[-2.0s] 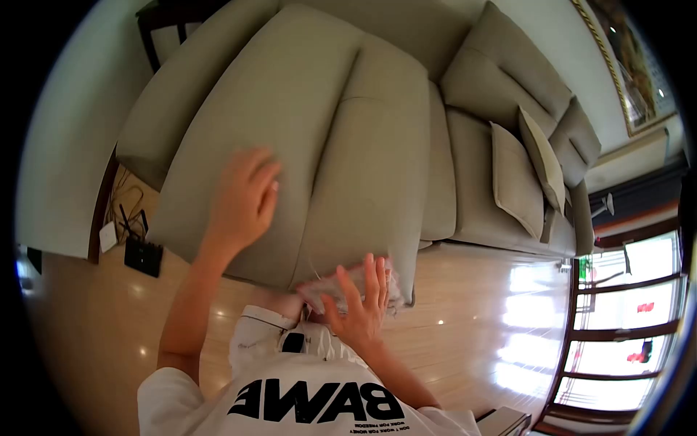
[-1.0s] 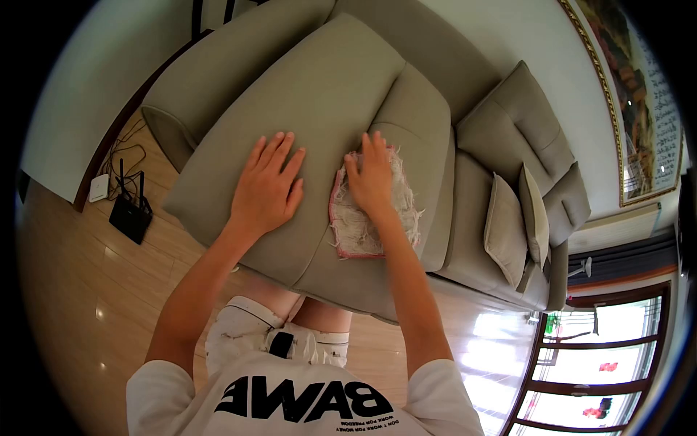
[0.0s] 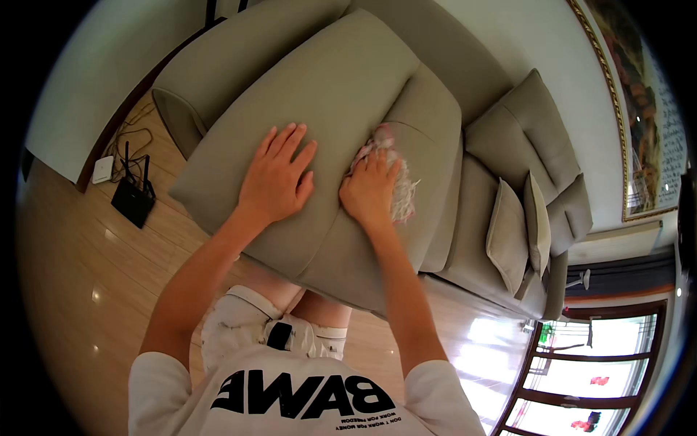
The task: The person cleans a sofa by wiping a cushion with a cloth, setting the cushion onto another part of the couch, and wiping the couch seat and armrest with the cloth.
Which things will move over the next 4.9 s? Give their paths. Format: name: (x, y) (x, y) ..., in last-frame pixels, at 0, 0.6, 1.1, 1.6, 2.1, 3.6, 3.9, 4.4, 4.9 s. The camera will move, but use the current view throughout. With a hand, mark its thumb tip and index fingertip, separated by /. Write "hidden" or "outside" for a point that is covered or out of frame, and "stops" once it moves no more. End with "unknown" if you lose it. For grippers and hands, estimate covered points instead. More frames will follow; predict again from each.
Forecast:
white cloth with pink trim: (384, 174) (364, 273) (441, 236) (408, 241) (436, 246) (428, 224) (297, 200) (383, 241) (283, 220)
large gray sofa back cushion: (338, 163) (349, 166) (387, 152) (410, 164) (417, 174) (391, 148) (380, 151) (362, 150) (365, 150)
left hand: (306, 172)/(312, 142) (313, 175)/(320, 145) (383, 175)/(385, 145) (376, 194)/(389, 157) (386, 199)/(401, 163) (320, 192)/(336, 167) (280, 158)/(302, 149) (246, 172)/(270, 166) (244, 173)/(266, 166)
right hand: (351, 175)/(366, 158) (335, 288)/(350, 267) (444, 221)/(458, 222) (389, 230)/(424, 230) (442, 243)/(450, 246) (402, 217)/(430, 202) (260, 227)/(257, 199) (377, 259)/(364, 249) (271, 233)/(251, 217)

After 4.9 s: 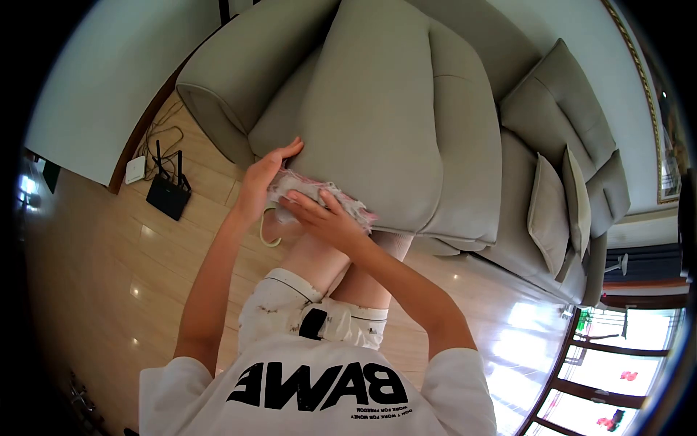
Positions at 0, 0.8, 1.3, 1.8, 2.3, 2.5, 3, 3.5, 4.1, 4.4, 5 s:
white cloth with pink trim: (320, 199) (325, 206) (436, 229) (365, 208) (449, 220) (425, 186) (478, 127) (480, 205) (448, 68) (443, 47) (446, 92)
large gray sofa back cushion: (399, 122) (415, 119) (429, 130) (427, 116) (431, 115) (434, 111) (435, 105) (428, 103) (425, 73) (420, 68) (427, 92)
left hand: (275, 152)/(298, 145) (286, 159)/(301, 147) (343, 141)/(344, 122) (379, 125)/(383, 107) (387, 136)/(391, 106) (391, 154)/(396, 120) (392, 158)/(398, 123) (390, 111)/(396, 83) stops
right hand: (308, 213)/(286, 197) (313, 214)/(292, 203) (425, 241)/(413, 234) (362, 219)/(345, 211) (430, 242)/(429, 228) (408, 191)/(416, 165) (466, 113)/(484, 109) (467, 198)/(486, 186) (430, 59)/(435, 49) (429, 36)/(431, 26) (429, 84)/(432, 75)

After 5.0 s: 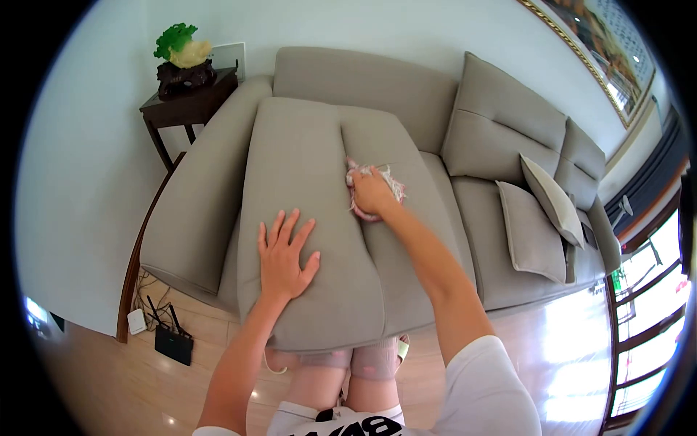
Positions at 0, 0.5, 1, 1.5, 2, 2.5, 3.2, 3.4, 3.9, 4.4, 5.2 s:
white cloth with pink trim: (375, 187) (399, 307) (452, 297) (439, 316) (535, 349) hidden (315, 213) (392, 240) (416, 188) (424, 182) (469, 253)
large gray sofa back cushion: (343, 218) (341, 217) (340, 220) (337, 214) (373, 222) (389, 235) (317, 145) (306, 146) (292, 164) (291, 166) (326, 180)
left hand: (315, 256)/(310, 222) (312, 265)/(307, 235) (320, 271)/(314, 239) (278, 275)/(243, 250) (381, 392)/(371, 376) (289, 414)/(227, 323) (184, 247)/(196, 244) (176, 240)/(182, 233) (214, 225)/(183, 224) (211, 228)/(180, 226) (195, 227)/(186, 224)
right hand: (355, 190)/(356, 177) (390, 314)/(385, 293) (450, 295)/(468, 281) (450, 303)/(443, 306) (570, 319)/(553, 322) unknown

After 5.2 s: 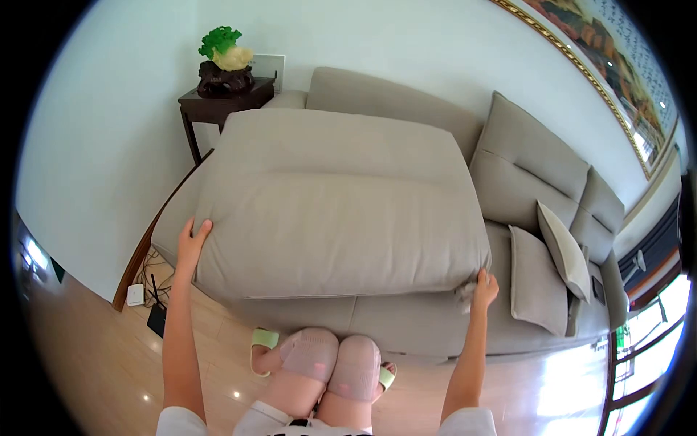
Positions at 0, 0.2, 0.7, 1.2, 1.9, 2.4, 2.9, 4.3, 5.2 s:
white cloth with pink trim: (468, 294) (474, 364) (519, 404) (344, 410) (277, 358) (227, 342) (208, 355) (217, 344) (213, 305)
large gray sofa back cushion: (343, 202) (362, 245) (366, 291) (350, 295) (350, 295) (350, 295) (350, 295) (339, 302) (345, 295)
left hand: (208, 220)/(201, 216) (218, 235)/(218, 237) (210, 296)/(200, 283) (339, 424)/(339, 385) (344, 382)/(349, 354) (274, 357)/(259, 322) (225, 359)/(199, 331) (242, 349)/(207, 324) (245, 301)/(231, 272)
right hand: (481, 269)/(481, 276) (496, 339)/(494, 346) (527, 390)/(532, 385) outside/(379, 392) (362, 354)/(369, 336) (334, 348)/(349, 323) (320, 344)/(328, 319) (336, 345)/(340, 322) (390, 343)/(393, 326)

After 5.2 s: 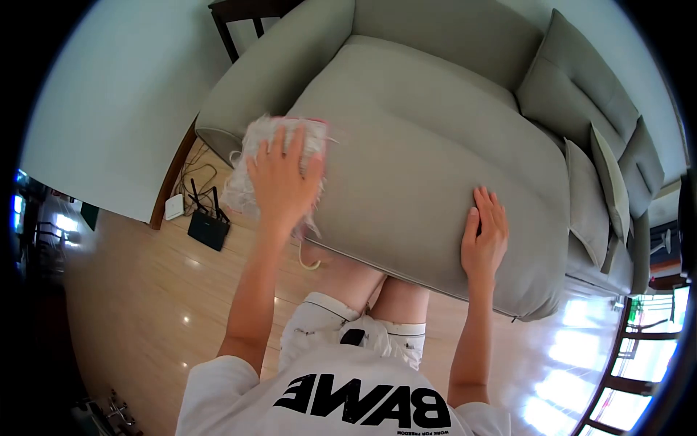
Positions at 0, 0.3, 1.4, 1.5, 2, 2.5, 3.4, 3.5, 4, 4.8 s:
white cloth with pink trim: (278, 169) (333, 190) (276, 187) (295, 144) (314, 193) (288, 170) (389, 182) (406, 196) (398, 196) (535, 228)
large gray sofa back cushion: (419, 163) (416, 161) (419, 165) (428, 164) (428, 164) (428, 164) (428, 164) (428, 164) (432, 166) (443, 171)
left hand: (317, 160)/(300, 128) (371, 208)/(364, 163) (299, 156)/(285, 130) (317, 116)/(305, 97) (361, 205)/(359, 159) (314, 148)/(296, 117) (453, 201)/(454, 167) (469, 222)/(472, 185) (334, 139)/(332, 119) unknown
right hand: (477, 210)/(479, 192) (477, 210)/(479, 193) (476, 213)/(481, 195) (475, 211)/(480, 195) (476, 215)/(481, 198) (478, 217)/(483, 201) (478, 216)/(482, 201) (481, 219)/(482, 204) (378, 176)/(414, 150) (529, 208)/(548, 198)

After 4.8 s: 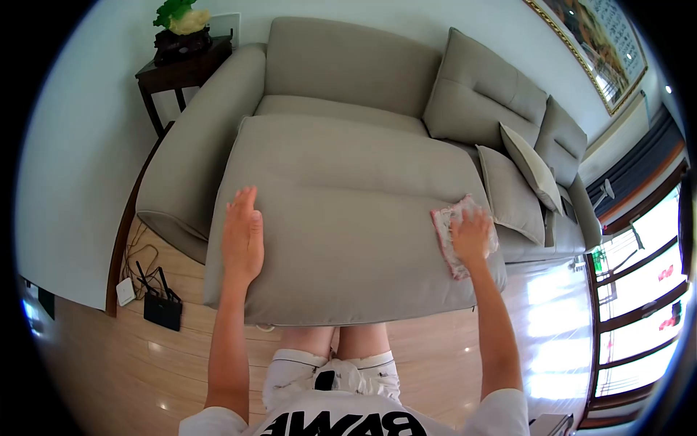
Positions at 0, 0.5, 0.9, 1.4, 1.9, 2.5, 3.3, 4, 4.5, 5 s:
white cloth with pink trim: (463, 235) (296, 223) (466, 230) (292, 253) (466, 264) (363, 283) (282, 287) (453, 284) (484, 282) (481, 320)
large gray sofa back cushion: (365, 213) (371, 214) (352, 212) (362, 217) (354, 218) (356, 219) (365, 223) (389, 226) (391, 231) (406, 242)
right hand: (452, 221)/(468, 206) (264, 225)/(275, 192) (454, 217)/(467, 207) (258, 271)/(264, 227) (450, 251)/(470, 234) (335, 322)/(329, 290) (257, 322)/(246, 285) (439, 266)/(471, 261) (489, 265)/(506, 266) (502, 313)/(493, 316)

